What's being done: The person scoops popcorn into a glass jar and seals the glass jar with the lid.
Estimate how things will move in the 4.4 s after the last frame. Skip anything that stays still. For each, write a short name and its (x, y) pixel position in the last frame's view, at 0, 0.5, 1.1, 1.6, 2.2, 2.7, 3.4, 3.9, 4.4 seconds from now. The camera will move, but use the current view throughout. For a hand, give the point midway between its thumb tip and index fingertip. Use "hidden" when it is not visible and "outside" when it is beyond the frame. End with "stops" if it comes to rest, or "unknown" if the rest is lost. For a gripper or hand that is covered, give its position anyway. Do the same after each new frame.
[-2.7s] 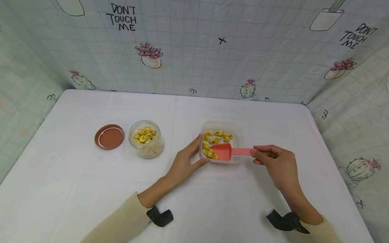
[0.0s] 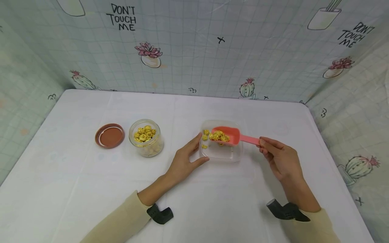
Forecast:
pink plastic scoop: (232, 136) (226, 130) (202, 122) (177, 118) (165, 120) (159, 114) (176, 112) (222, 127) (225, 144)
scoopful of yellow popcorn: (219, 136) (213, 131) (190, 125) (165, 123) (155, 126) hidden hidden hidden hidden
left hand: (204, 147) (194, 148) (136, 138) (139, 137) stops
right hand: (260, 139) (255, 131) (234, 119) (209, 112) (193, 106) (173, 97) (208, 101) (253, 123) (253, 138)

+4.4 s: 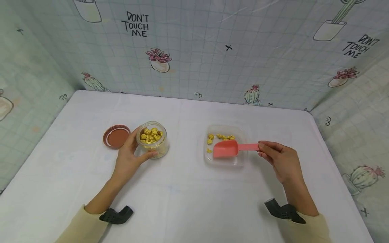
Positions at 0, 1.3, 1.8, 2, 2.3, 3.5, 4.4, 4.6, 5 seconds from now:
brown round jar lid: (117, 136) (117, 136) (117, 136) (117, 136) (116, 137) (118, 135) (118, 131) (120, 129) (132, 127)
left hand: (148, 140) (136, 139) (108, 136) (108, 136) (109, 137) (114, 135) (116, 132) (119, 129) (131, 128)
right hand: (258, 143) (228, 138) (175, 142) (167, 142) (158, 142) stops

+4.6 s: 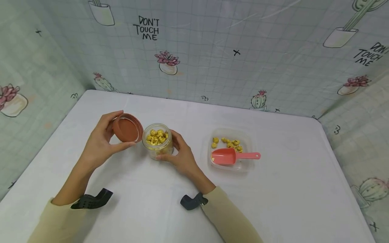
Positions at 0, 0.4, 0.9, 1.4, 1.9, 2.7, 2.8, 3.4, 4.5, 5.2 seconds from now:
brown round jar lid: (128, 129) (139, 127) (153, 133) (157, 136) stops
left hand: (127, 129) (138, 128) (156, 134) (162, 136) (164, 136) (162, 136) (162, 136) (163, 135) (162, 137) (151, 136)

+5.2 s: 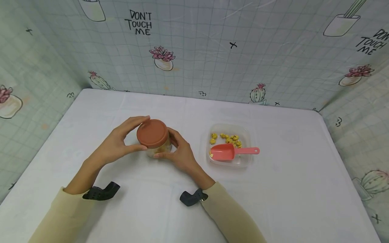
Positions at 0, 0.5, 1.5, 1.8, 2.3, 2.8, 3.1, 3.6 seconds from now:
left hand: (146, 134) (153, 135) (159, 139) (158, 139) (161, 137) (161, 140) stops

